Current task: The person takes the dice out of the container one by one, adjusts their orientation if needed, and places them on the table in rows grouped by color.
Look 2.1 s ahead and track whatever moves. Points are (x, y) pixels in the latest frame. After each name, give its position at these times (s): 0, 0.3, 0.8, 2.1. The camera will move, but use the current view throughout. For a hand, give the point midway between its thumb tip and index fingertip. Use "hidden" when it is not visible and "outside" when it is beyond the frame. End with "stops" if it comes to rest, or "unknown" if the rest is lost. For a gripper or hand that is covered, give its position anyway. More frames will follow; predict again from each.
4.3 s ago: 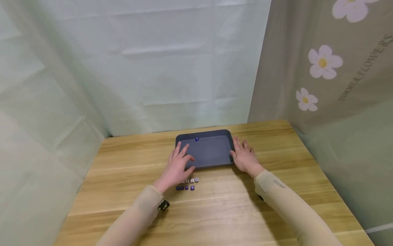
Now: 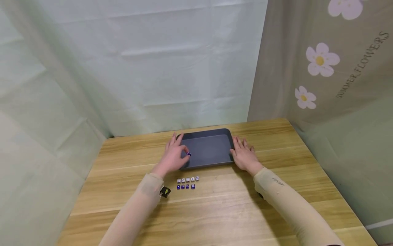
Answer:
blue die with white pips: (189, 154) (189, 160) (196, 175) (198, 187)
left hand: (182, 157) (182, 163) (188, 177) (190, 188)

